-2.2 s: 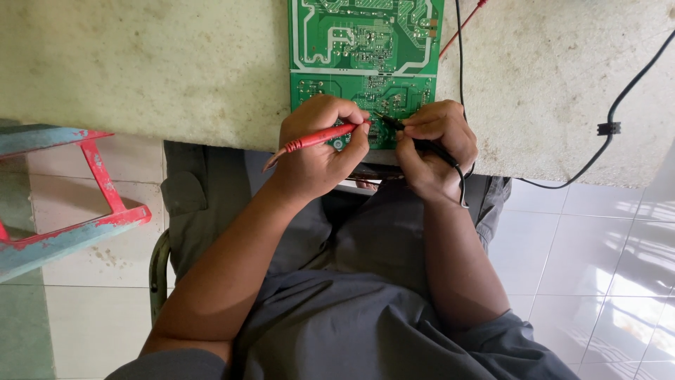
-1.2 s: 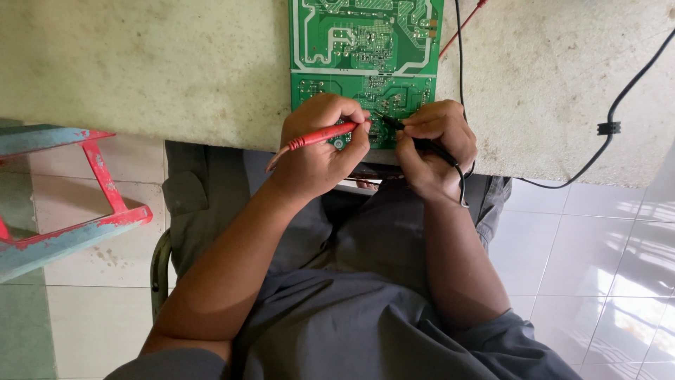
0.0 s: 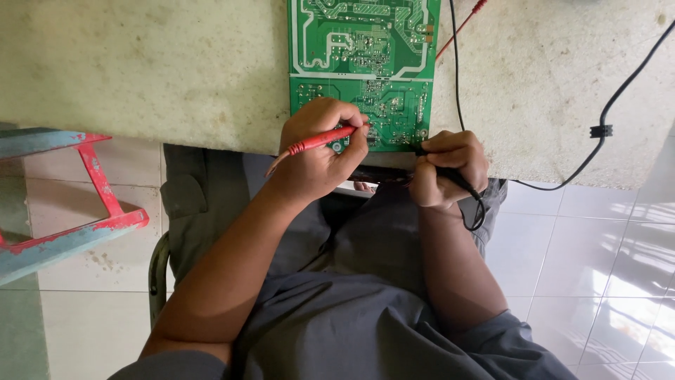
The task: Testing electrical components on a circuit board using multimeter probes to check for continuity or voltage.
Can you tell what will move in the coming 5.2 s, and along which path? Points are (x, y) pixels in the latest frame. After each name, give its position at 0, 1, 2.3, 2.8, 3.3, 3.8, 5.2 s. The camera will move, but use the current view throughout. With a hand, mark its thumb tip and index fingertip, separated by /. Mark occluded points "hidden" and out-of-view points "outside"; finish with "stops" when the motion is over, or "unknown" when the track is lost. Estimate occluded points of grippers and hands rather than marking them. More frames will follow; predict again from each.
right hand: (429, 154)/(434, 172) (420, 154)/(421, 166) (420, 153)/(421, 164) (424, 157)/(425, 170) stops

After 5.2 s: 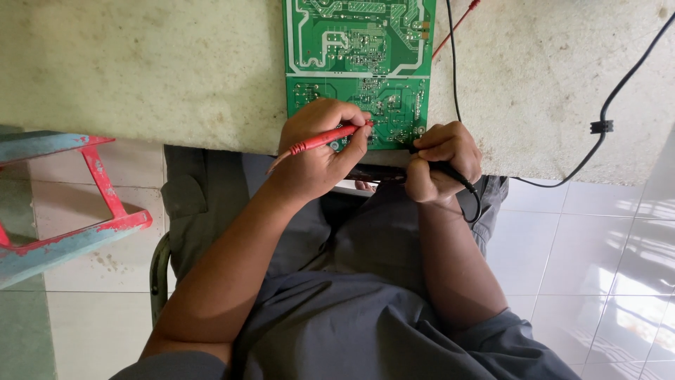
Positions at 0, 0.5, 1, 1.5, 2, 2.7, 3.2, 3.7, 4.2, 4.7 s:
black multimeter probe: (440, 166) (440, 165) (440, 165) (440, 165) (441, 168) (437, 166) (437, 164) (436, 164) (433, 152) (422, 147)
right hand: (423, 153)/(425, 166) (422, 154)/(425, 165) (423, 153)/(423, 164) (423, 155)/(425, 164) (424, 157)/(427, 167) (420, 156)/(421, 166) (421, 153)/(423, 164) (421, 155)/(424, 164) (412, 137)/(416, 148) (402, 129)/(405, 142)

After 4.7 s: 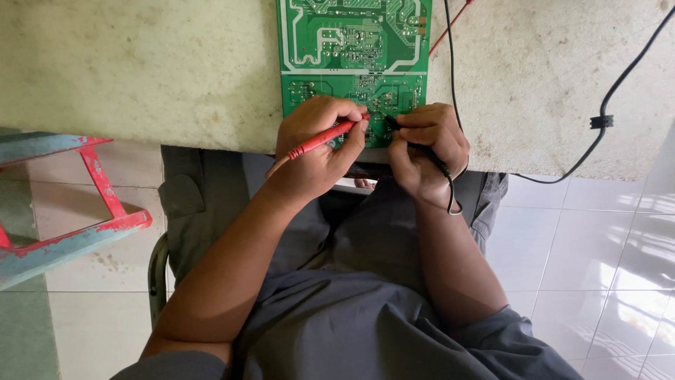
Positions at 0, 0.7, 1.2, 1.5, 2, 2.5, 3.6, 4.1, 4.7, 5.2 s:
red multimeter probe: (326, 136) (325, 135) (326, 133) (327, 132) (326, 131) (326, 132) (329, 133) (334, 136) (296, 118) (313, 124)
black multimeter probe: (420, 145) (419, 144) (420, 144) (420, 144) (420, 139) (419, 140) (419, 140) (435, 109) (427, 110) (420, 110)
left hand: (365, 121)/(359, 124) (363, 119)/(359, 121) (364, 117)/(358, 118) (364, 116)/(358, 117) (364, 116)/(358, 117) (364, 117)/(358, 118) (367, 114)/(363, 116) (372, 120)/(367, 117) (336, 101)/(334, 101) (347, 107)/(343, 108)
right hand: (399, 127)/(402, 139) (401, 128)/(401, 142) (399, 128)/(400, 140) (400, 127)/(402, 139) (402, 121)/(403, 129) (400, 121)/(401, 131) (400, 121)/(402, 131) (412, 94)/(420, 100) (410, 98)/(411, 105) (400, 104)/(402, 108)

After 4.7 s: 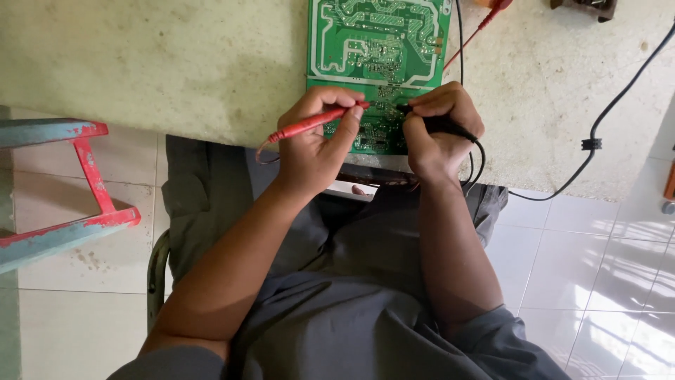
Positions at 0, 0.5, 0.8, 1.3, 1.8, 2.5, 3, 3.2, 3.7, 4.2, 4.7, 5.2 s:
red multimeter probe: (316, 120) (331, 128) (333, 127) (342, 129) (344, 128) (344, 129) (343, 129) (344, 129) (312, 104) (307, 118) stops
left hand: (356, 108)/(354, 107) (365, 114)/(361, 115) (365, 112)/(361, 113) (369, 112)/(369, 112) (373, 112)/(372, 112) (372, 112)/(372, 114) (372, 113)/(371, 114) (371, 114)/(372, 115) (355, 104)/(350, 99) (344, 109)/(337, 113) (344, 110)/(336, 112) (349, 110)/(341, 112)
right hand: (420, 110)/(421, 117) (410, 115)/(412, 119) (412, 117)/(412, 121) (414, 118)/(413, 122) (415, 116)/(414, 121) (417, 118)/(414, 122) (415, 118)/(414, 124) (416, 119)/(414, 124) (415, 119)/(412, 123) stops

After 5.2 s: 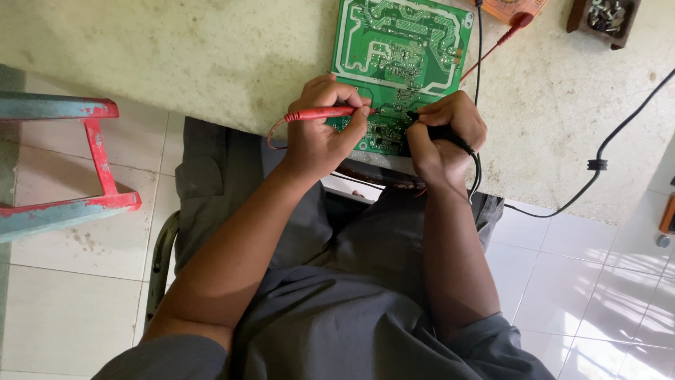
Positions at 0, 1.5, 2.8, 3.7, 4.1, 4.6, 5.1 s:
red multimeter probe: (329, 112) (330, 111) (301, 107) stops
black multimeter probe: (441, 131) (440, 126) (439, 127) (439, 127) (439, 126) (427, 131) (418, 132)
left hand: (367, 108)/(360, 110) (369, 107)/(361, 111) (340, 104)/(332, 103) stops
right hand: (424, 123)/(426, 128) (425, 116)/(427, 121) (424, 117)/(429, 126) (426, 117)/(428, 125) (423, 114)/(426, 122) (411, 125)/(420, 132) (399, 128)/(409, 136)

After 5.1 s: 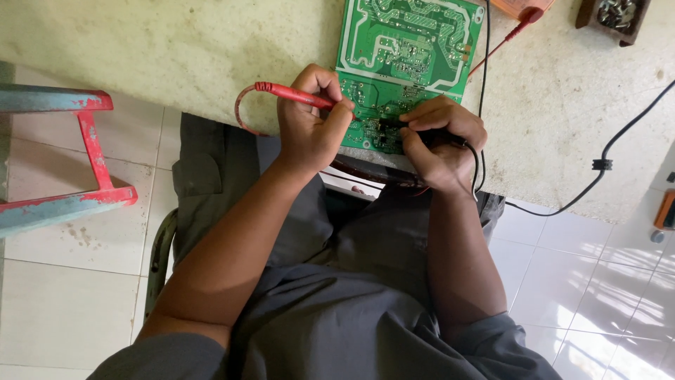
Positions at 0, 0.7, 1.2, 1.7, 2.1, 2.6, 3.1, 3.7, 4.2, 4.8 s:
red multimeter probe: (304, 98) (304, 98) (304, 98) (296, 111) stops
left hand: (348, 100)/(338, 103) (347, 100)/(337, 103) (347, 100)/(337, 103) (332, 98)/(325, 93) (332, 96)/(325, 93) (336, 96)/(328, 95) (338, 96)/(326, 99) stops

